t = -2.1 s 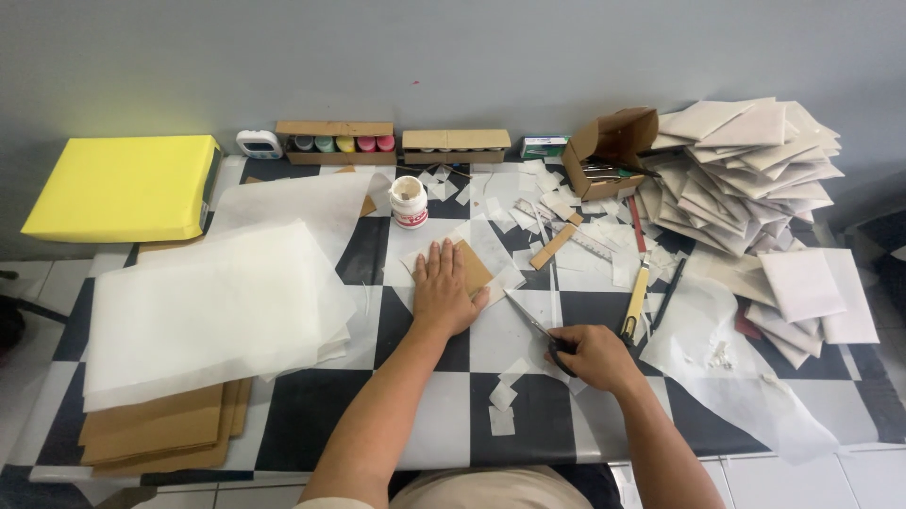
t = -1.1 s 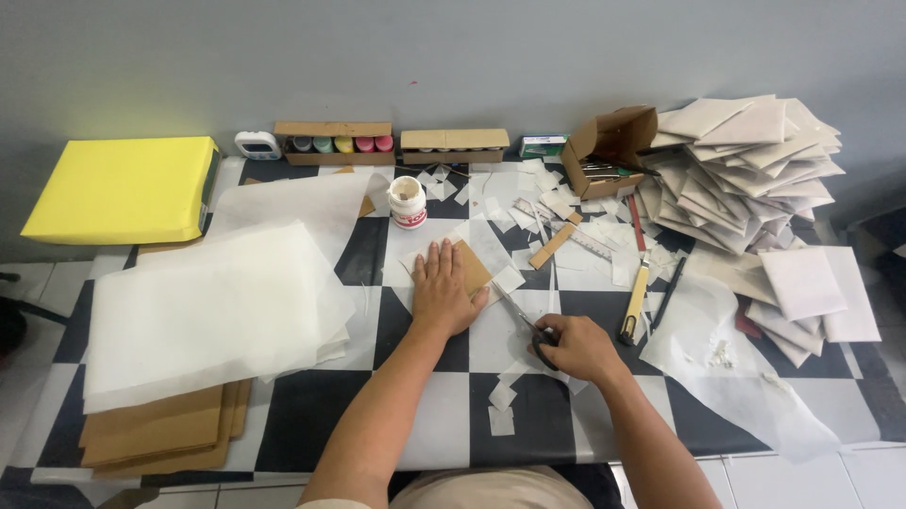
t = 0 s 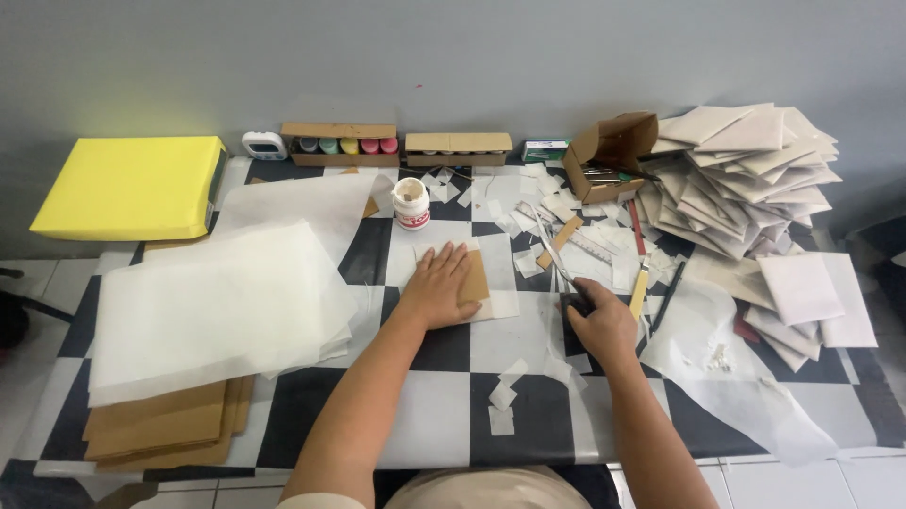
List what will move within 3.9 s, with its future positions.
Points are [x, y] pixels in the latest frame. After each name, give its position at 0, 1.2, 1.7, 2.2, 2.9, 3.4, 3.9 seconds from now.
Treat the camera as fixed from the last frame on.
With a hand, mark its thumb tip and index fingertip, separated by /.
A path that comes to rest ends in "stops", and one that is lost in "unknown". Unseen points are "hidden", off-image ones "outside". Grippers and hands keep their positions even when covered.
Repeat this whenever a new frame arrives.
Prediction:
black-handled scissors: [563, 273] [580, 290] stops
cardboard square on white paper: [462, 279] [444, 273] [444, 271] [438, 275] stops
clear plastic ruler: [580, 239] [581, 231] [521, 236] [488, 283] stops
left hand: [478, 309]/[469, 258] [471, 279]/[467, 249] [472, 281]/[467, 249] [500, 301]/[483, 252] [498, 299]/[491, 261] [495, 301]/[486, 257] [483, 279]/[486, 256]
right hand: [570, 311]/[577, 281] [601, 242]/[590, 231] [548, 275]/[538, 255] [537, 284]/[532, 280] [514, 299]/[509, 293] [514, 298]/[510, 293] [508, 305]/[504, 287]

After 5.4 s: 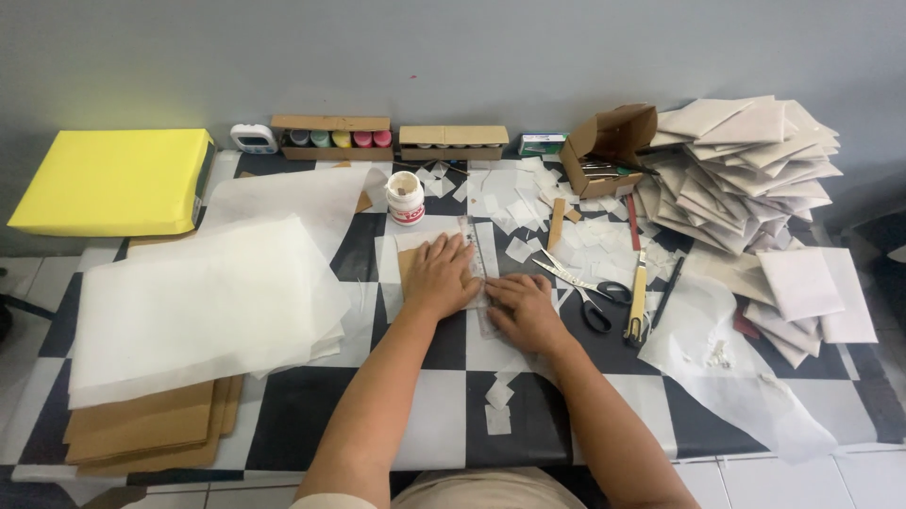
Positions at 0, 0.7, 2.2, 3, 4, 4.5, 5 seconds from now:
clear plastic ruler: [477, 271] [478, 276] [478, 276] [480, 277] [479, 278] [480, 274] [537, 311]
black pencil: [667, 291] [667, 291] [655, 246] [497, 250] [496, 239] [507, 299] [621, 235]
right hand: [489, 311]/[485, 290] [488, 318]/[490, 304] [645, 266]/[654, 260] [489, 250]/[486, 245] [499, 240]/[492, 235] [509, 309]/[500, 305] [601, 281]/[604, 246]

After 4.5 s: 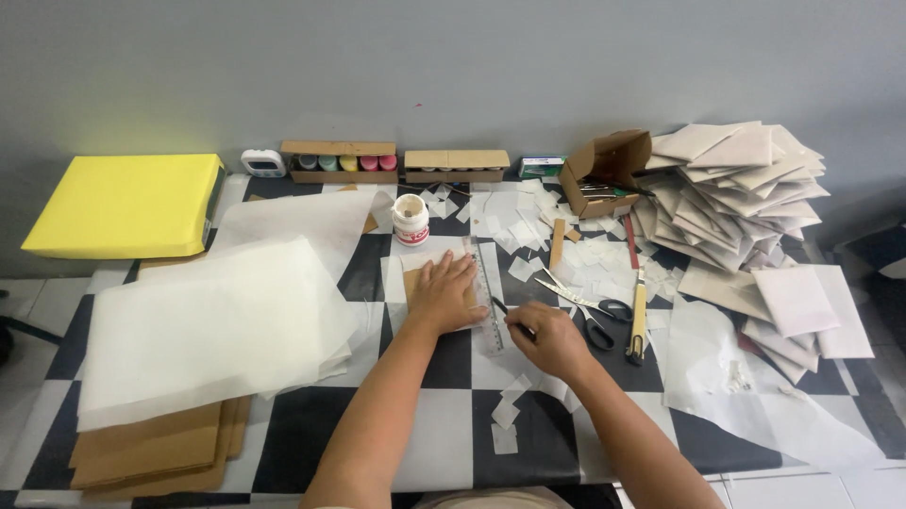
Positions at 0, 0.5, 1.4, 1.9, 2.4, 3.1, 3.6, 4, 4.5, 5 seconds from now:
black-handled scissors: [582, 304] [582, 304] [516, 274] [578, 265] [573, 312] [568, 312] [566, 311] [562, 307] [556, 302] [552, 303]
cardboard square on white paper: [436, 293] [436, 293] [471, 320] [462, 319] [454, 309] [459, 310] [459, 310] [460, 309] [463, 309] [470, 315]
clear plastic ruler: [484, 294] [551, 332] stops
black pencil: [512, 318] [620, 255] [628, 260] stops
left hand: [490, 313]/[475, 267] [475, 294]/[467, 258] [485, 285]/[464, 268] [460, 290]/[462, 270] [449, 277]/[449, 258] [457, 279]/[460, 259] [458, 280]/[460, 259] [456, 279]/[459, 258] [461, 280]/[464, 259] [467, 267]/[463, 266]
right hand: [514, 328]/[504, 324] [602, 300]/[604, 266] [502, 303]/[519, 267] [563, 288]/[571, 255] [567, 336]/[554, 312] [561, 339]/[553, 314] [561, 341]/[555, 313] [559, 339]/[554, 312] stops

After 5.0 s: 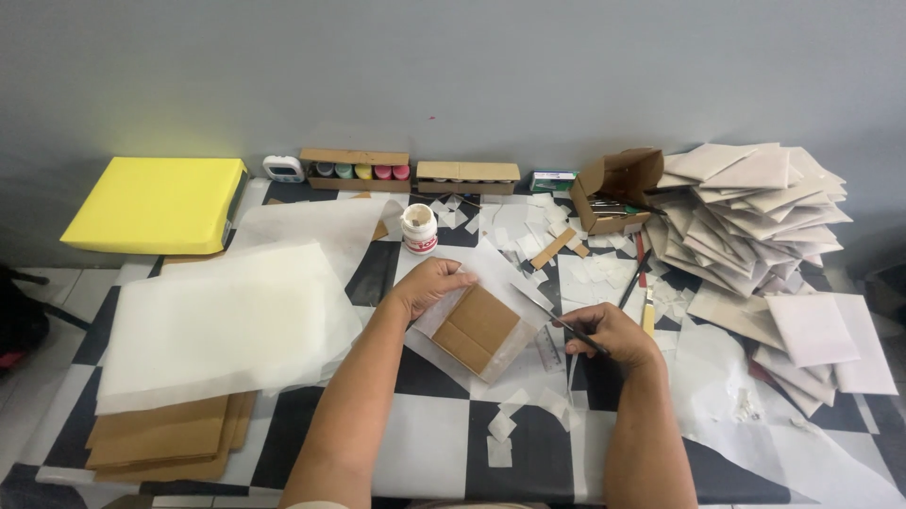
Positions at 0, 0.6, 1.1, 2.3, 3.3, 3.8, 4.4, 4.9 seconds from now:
black-handled scissors: [558, 320] [558, 321] [561, 321] [565, 322] [561, 320] [565, 294] [556, 285] [594, 282]
cardboard square on white paper: [476, 327] [483, 332] [487, 333] [494, 337] [501, 344] [501, 333] [460, 336] [463, 314]
clear plastic ruler: [546, 351] [546, 351] [546, 351] [546, 351] [546, 351] [546, 351] [536, 274] [560, 285]
left hand: [475, 279]/[471, 278] [477, 285]/[476, 284] [480, 285]/[479, 283] [499, 289]/[497, 288] [509, 296]/[504, 297] [496, 282]/[493, 286] [474, 312]/[451, 301] [484, 311]/[477, 289]
right hand: [561, 355]/[556, 325] [560, 354]/[556, 322] [558, 354]/[554, 320] [558, 350]/[554, 317] [556, 349]/[553, 315] [557, 321]/[565, 292] [558, 315]/[565, 285] [598, 290]/[616, 274]

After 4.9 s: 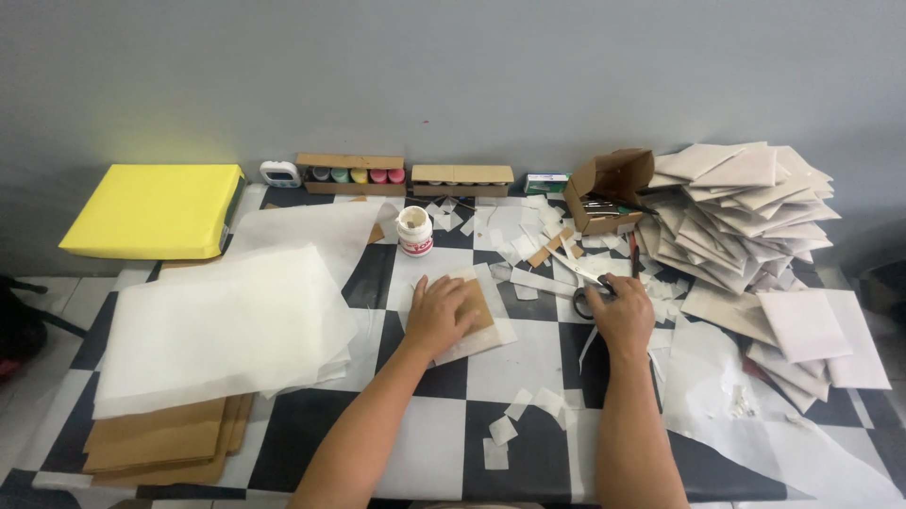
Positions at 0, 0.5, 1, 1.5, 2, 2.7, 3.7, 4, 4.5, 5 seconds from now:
black-handled scissors: [586, 281] [579, 262] stops
white glue jar with red label: [413, 232] [411, 229] [422, 248] [445, 268] [446, 267] [445, 267] [448, 271] [452, 273] [445, 271] [414, 234]
flat glue spreader stick: hidden hidden hidden hidden [487, 276] [472, 287] [477, 282] [466, 292] [484, 283] [516, 258]
left hand: [478, 311]/[471, 290] [436, 242]/[392, 223] [435, 266]/[410, 232] [452, 278]/[437, 254] [449, 276]/[435, 251] [445, 277]/[434, 253] [450, 276]/[435, 255] [457, 280]/[443, 257] [453, 278]/[433, 255] [439, 242]/[398, 233]
right hand: [591, 290]/[608, 274] [518, 296]/[516, 274] [528, 277]/[529, 270] [454, 303]/[454, 291] [519, 274]/[511, 276] [494, 285]/[487, 285] [504, 281]/[497, 283] [464, 294]/[462, 292] [518, 274]/[512, 279] [539, 267]/[538, 265]

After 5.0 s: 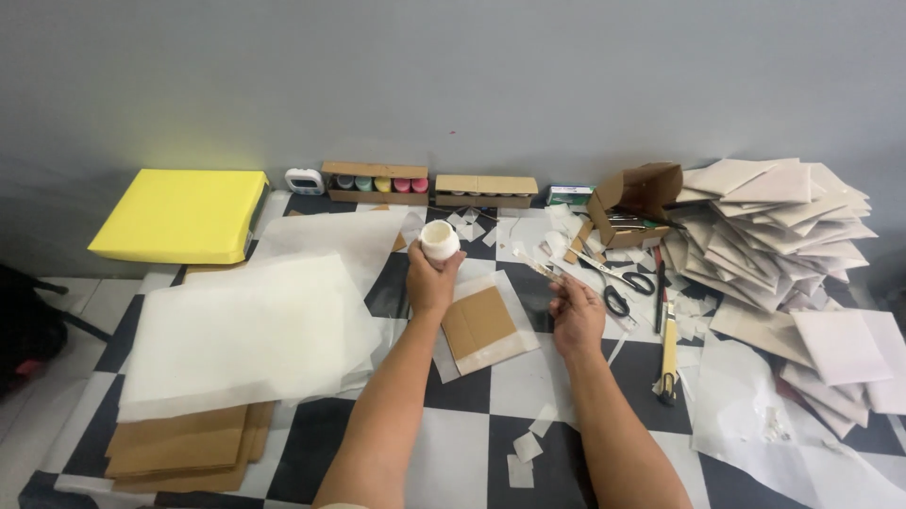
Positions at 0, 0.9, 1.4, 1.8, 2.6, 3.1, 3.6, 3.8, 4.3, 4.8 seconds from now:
flat glue spreader stick: [541, 270] [534, 253] [537, 269] [544, 272] [548, 284] [545, 285] [548, 284] [542, 285] [540, 288] [548, 287]
left hand: [463, 252]/[421, 242] [497, 331]/[472, 300] [498, 323]/[490, 286] [509, 322]/[501, 292] [509, 325]/[502, 290] [508, 324]/[501, 289] stops

